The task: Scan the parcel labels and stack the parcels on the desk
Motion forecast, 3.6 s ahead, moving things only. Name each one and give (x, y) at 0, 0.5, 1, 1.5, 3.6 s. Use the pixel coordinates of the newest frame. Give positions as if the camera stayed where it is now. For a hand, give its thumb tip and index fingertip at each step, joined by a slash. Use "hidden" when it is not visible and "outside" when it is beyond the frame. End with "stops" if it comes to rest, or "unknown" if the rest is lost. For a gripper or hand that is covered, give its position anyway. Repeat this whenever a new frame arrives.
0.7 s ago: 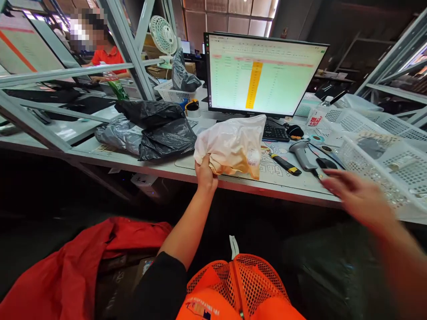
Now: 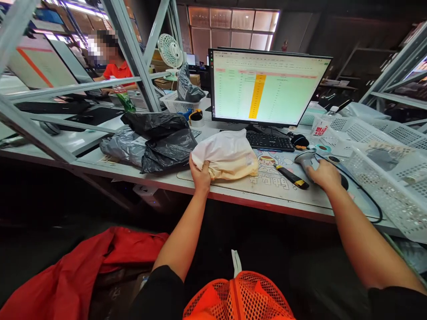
grey handheld barcode scanner: (308, 163) (293, 156) (286, 157) (301, 163) (301, 163)
left hand: (208, 159)/(193, 151) (208, 162)/(190, 153) (206, 163)/(189, 155) (207, 163)/(191, 154) (225, 171)/(224, 166)
right hand: (304, 167)/(313, 163) (295, 167)/(298, 171) (289, 168)/(292, 167) (275, 157)/(278, 153) (254, 176)/(254, 175)

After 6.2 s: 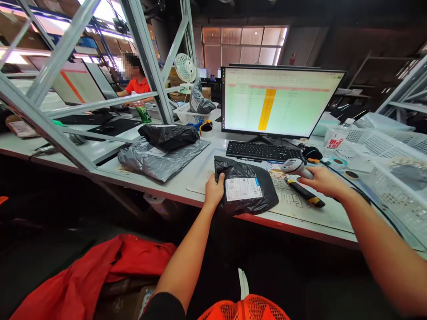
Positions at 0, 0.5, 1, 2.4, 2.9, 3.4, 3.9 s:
dark grey plastic mailer bag: (244, 187) (243, 186) (244, 186) (244, 189) (250, 190) (242, 189) (247, 207)
grey handheld barcode scanner: (297, 169) (312, 165) (328, 186) stops
black and yellow utility knife: (306, 194) (306, 194) (306, 194) (284, 170) (292, 179) (306, 193) (306, 193)
left hand: (222, 173)/(223, 176) (222, 173)/(222, 175) (222, 173)/(223, 175) (236, 213)/(250, 208) (251, 174)/(249, 167) (237, 164)/(237, 163) (234, 162)/(233, 159)
right hand: (299, 179)/(302, 179) (303, 166)/(306, 161) (280, 156)/(283, 157) (277, 171)/(278, 171) (286, 176)/(283, 171) (246, 179)/(245, 178) (267, 216)/(279, 227)

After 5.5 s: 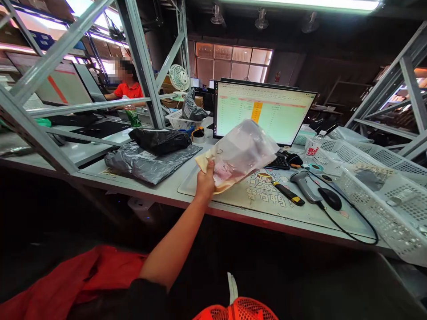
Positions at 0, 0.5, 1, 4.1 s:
flat translucent packet with yellow item: (239, 155) (244, 177) (242, 181) hidden
left hand: (215, 160)/(219, 166) (227, 174)/(227, 176) (223, 174)/(224, 171) (236, 181)/(233, 181)

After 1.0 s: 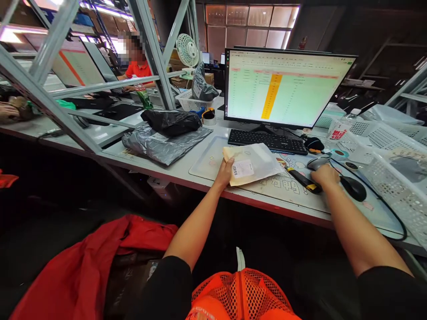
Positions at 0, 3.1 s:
left hand: (233, 156)/(234, 154) (246, 164)/(243, 165)

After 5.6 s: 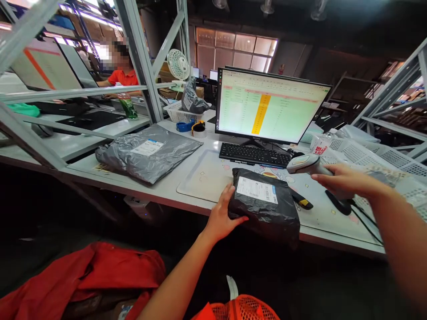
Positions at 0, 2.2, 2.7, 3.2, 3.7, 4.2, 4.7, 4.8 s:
cardboard box wrapped in black plastic: (264, 203) (252, 197) (227, 166) (221, 165) (233, 185) stops
grey handheld barcode scanner: (308, 166) hidden hidden hidden (314, 188) stops
black and yellow utility knife: (300, 199) hidden hidden hidden (293, 194) (297, 198) stops
left hand: (245, 216)/(234, 185) (247, 189)/(242, 190) (199, 172)/(206, 177) (198, 174)/(206, 177) (207, 187)/(205, 190) (241, 182)/(241, 184) (245, 186)/(244, 188) (246, 214)/(244, 216)

